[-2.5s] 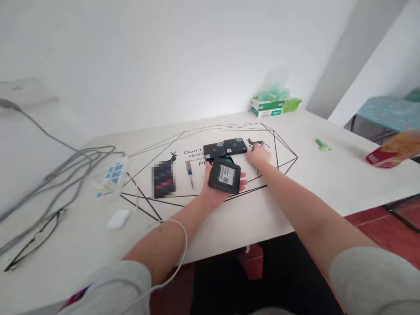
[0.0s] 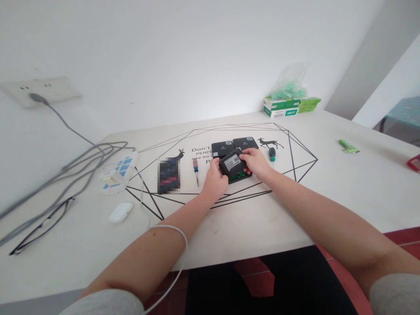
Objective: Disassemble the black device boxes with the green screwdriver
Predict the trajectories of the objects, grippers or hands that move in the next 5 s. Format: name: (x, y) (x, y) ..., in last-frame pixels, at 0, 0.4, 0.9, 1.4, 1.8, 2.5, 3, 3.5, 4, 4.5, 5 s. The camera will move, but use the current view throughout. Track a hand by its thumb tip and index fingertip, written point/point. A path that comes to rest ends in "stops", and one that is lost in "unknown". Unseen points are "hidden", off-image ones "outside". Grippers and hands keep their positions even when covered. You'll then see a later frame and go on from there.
black device cover with white label: (232, 163) (234, 167) (235, 169) (234, 169) (232, 168) (232, 168) (232, 168) (232, 171) stops
left hand: (225, 179)/(220, 160) (224, 178)/(221, 160) (223, 176)/(222, 162) (225, 172)/(220, 162) (227, 166)/(217, 159) (225, 167)/(219, 160) (226, 166)/(221, 160) (205, 171)/(207, 173) (211, 173)/(211, 177) (225, 174)/(224, 177) (224, 177)/(223, 178)
right hand: (239, 156)/(239, 156) (241, 158)/(243, 164) (242, 160)/(245, 164) (238, 160)/(242, 161) (237, 160)/(237, 161) (237, 160)/(239, 160) (234, 163)/(236, 157) (234, 166)/(240, 164) (241, 157)/(247, 161) (235, 159)/(242, 164) (236, 161)/(242, 165)

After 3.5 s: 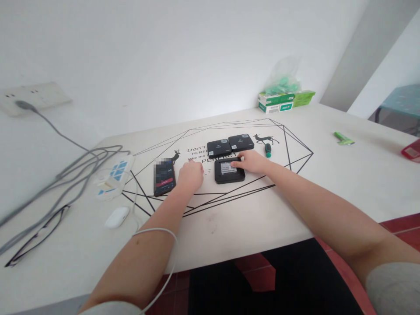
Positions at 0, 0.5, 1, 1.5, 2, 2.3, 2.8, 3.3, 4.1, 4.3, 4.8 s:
left hand: (201, 171)/(203, 172) (207, 172)/(208, 176) (221, 173)/(220, 176) (220, 175)/(220, 177) (204, 167)/(206, 170) (210, 169)/(208, 173) (207, 164)/(208, 168) (214, 164)/(215, 168) (207, 167)/(209, 169) (207, 167)/(207, 170) (209, 163)/(212, 166)
right hand: (230, 164)/(237, 162) (237, 154)/(243, 159) (230, 157)/(238, 162) (232, 159)/(239, 163) (232, 159)/(239, 162) (232, 159)/(239, 163) (229, 163)/(236, 166) (229, 163)/(234, 165) (228, 162)/(234, 165) (229, 162)/(235, 165) (228, 163)/(226, 157)

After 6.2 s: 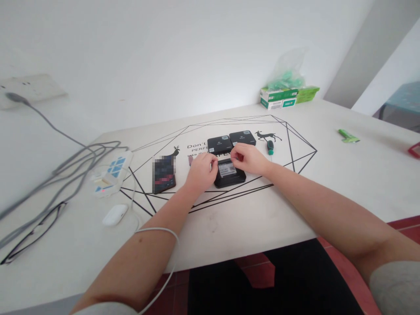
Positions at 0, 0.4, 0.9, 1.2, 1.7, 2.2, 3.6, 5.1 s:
black device cover with white label: (229, 171) (229, 171) (229, 171) (229, 171) (230, 172) (236, 173) stops
black device base with green circuit board: (231, 182) (231, 182) (232, 182) (231, 182) (232, 182) (239, 184) stops
green and black screwdriver: (270, 148) (270, 148) (270, 148) (270, 148) (270, 148) hidden (231, 151) (233, 153)
left hand: (215, 162)/(218, 165) (210, 165)/(213, 166) (209, 166)/(214, 165) (209, 166)/(214, 165) (209, 164)/(214, 164) (223, 168)/(220, 167) (240, 186)/(226, 162) (240, 186)/(226, 162)
right hand: (236, 160)/(235, 161) (241, 162)/(238, 163) (240, 163)/(237, 165) (240, 163)/(237, 165) (236, 156)/(236, 160) (255, 139)/(257, 139) (228, 160)/(230, 145) (226, 162)/(227, 145)

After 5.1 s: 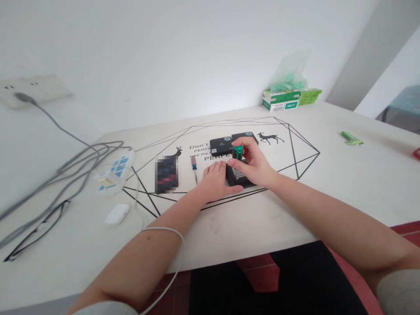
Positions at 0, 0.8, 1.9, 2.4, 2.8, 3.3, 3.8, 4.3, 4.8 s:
green and black screwdriver: (238, 153) (231, 159) (233, 156) (233, 155) (234, 154) (234, 154) (232, 157) (232, 156) (232, 153)
right hand: (229, 163)/(231, 146) (237, 155)/(228, 149) (232, 161)/(228, 147) (229, 163)/(229, 147) (230, 161)/(229, 147) (231, 160)/(230, 147) (238, 153)/(228, 146) (235, 155)/(231, 146) (232, 160)/(227, 144)

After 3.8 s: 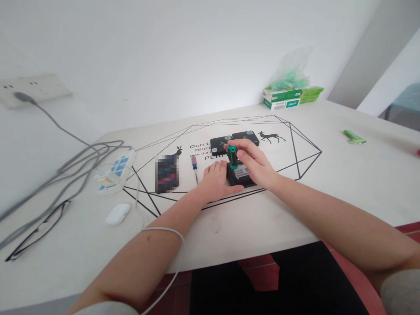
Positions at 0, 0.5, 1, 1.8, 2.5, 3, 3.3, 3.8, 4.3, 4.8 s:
black device cover with white label: (241, 174) (240, 175) (240, 176) (251, 181) stops
black device base with green circuit board: (245, 185) (245, 185) (244, 184) (254, 192) stops
green and black screwdriver: (232, 157) (233, 155) (232, 153) (240, 146) (242, 148) (241, 148) (240, 150) (241, 149) (237, 149) (236, 149)
left hand: (242, 186)/(228, 163) (242, 186)/(229, 162) (244, 190)/(231, 161) (250, 205)/(240, 170) stops
right hand: (238, 152)/(228, 146) (235, 155)/(231, 146) (232, 159)/(228, 143) (238, 150)/(238, 134) (238, 149)/(242, 138) (239, 149)/(242, 140) (237, 151)/(241, 141) (238, 149)/(242, 138) (240, 146)/(237, 138) (241, 146)/(233, 137)

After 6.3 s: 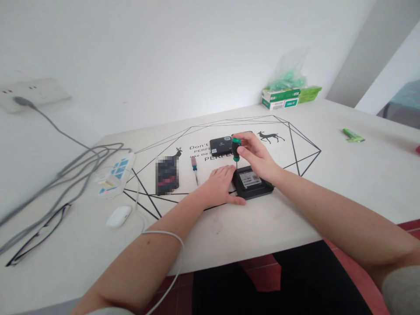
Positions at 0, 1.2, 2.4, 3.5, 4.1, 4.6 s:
black device base with green circuit board: (256, 193) (255, 193) (250, 188) stops
green and black screwdriver: (236, 151) (236, 147) (252, 140) (255, 143) (253, 145) (251, 143)
left hand: (249, 204)/(239, 168) (248, 203)/(239, 167) (242, 195)/(232, 164) stops
right hand: (238, 149)/(234, 139) (233, 154)/(233, 136) (245, 142)/(247, 130) (246, 139)/(251, 133) (250, 137)/(251, 134) (254, 134)/(250, 131)

